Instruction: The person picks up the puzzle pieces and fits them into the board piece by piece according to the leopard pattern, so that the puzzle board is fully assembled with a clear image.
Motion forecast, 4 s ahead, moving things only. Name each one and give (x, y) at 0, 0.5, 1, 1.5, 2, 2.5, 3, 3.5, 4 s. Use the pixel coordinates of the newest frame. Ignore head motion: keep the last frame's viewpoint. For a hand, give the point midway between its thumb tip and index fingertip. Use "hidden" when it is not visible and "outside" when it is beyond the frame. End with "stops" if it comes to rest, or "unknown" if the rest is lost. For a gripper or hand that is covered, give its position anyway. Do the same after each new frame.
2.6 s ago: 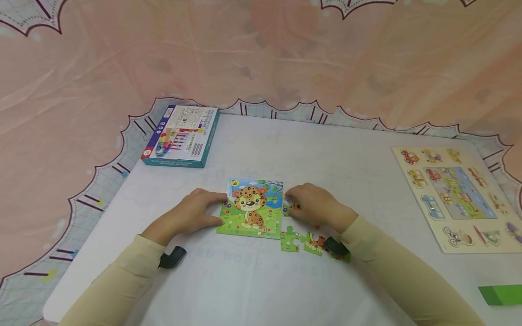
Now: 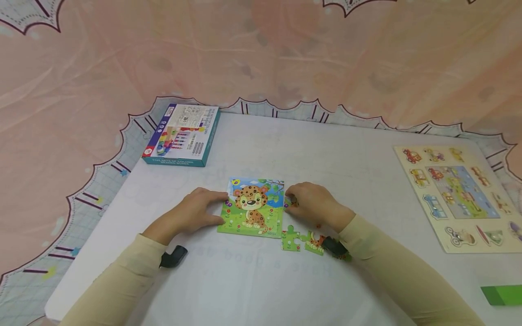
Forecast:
green puzzle piece with small flowers: (292, 202) (292, 202) (291, 201) (278, 202) (267, 204) (252, 204) (245, 203) (238, 204) (236, 203)
right hand: (280, 203) (280, 204) (279, 202) (268, 203) (257, 206) (245, 207) (241, 208) (232, 202) (231, 201)

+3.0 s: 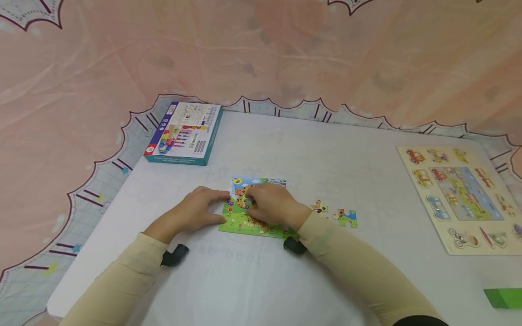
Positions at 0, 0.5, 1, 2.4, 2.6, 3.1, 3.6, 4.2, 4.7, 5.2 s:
green puzzle piece with small flowers: (247, 203) (240, 203) stops
right hand: (243, 207) (234, 201) (233, 200) (242, 204) (241, 203) (239, 201) stops

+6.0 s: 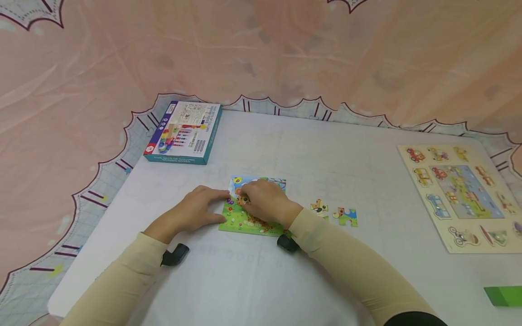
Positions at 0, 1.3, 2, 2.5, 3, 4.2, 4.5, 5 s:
leopard face puzzle piece: (320, 209) (320, 209) (320, 209) (320, 211) (319, 210) (315, 209) (311, 205) (299, 201)
right hand: (237, 199) (277, 193) (312, 206) (318, 210) (317, 212) (313, 209) (311, 206) (299, 202)

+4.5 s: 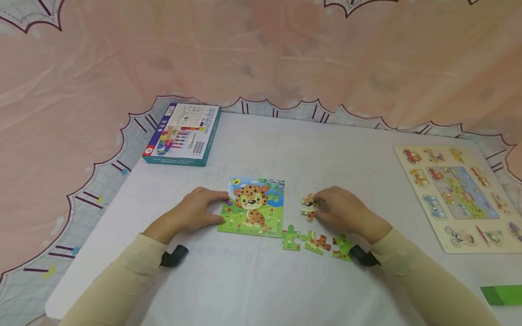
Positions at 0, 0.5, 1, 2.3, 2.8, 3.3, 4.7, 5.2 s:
leopard face puzzle piece: (309, 206) (298, 202) (282, 200) (255, 202) stops
right hand: (309, 207) (298, 203) (283, 201) (254, 206) (252, 205) stops

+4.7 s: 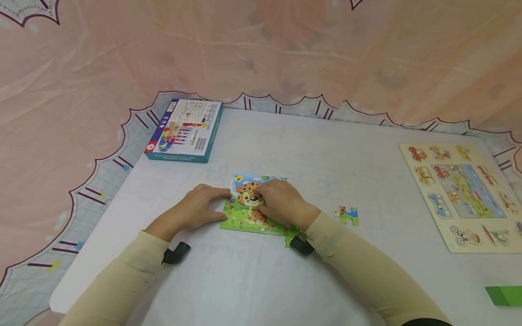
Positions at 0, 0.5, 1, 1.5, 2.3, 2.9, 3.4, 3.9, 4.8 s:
right hand: (251, 202) (252, 201) (262, 194) (290, 194) (318, 202) (335, 209) (342, 212) (347, 214) (341, 209)

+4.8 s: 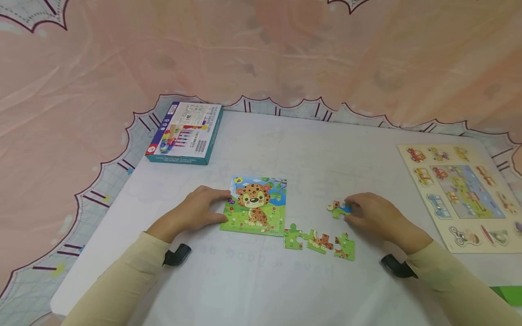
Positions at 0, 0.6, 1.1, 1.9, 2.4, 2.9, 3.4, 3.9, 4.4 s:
blue and green puzzle piece with orange tab: (340, 209) (323, 206) (310, 205) (283, 203) (275, 201) stops
right hand: (340, 210) (323, 207) (310, 206) (284, 204) (275, 204) (271, 202) (269, 204) stops

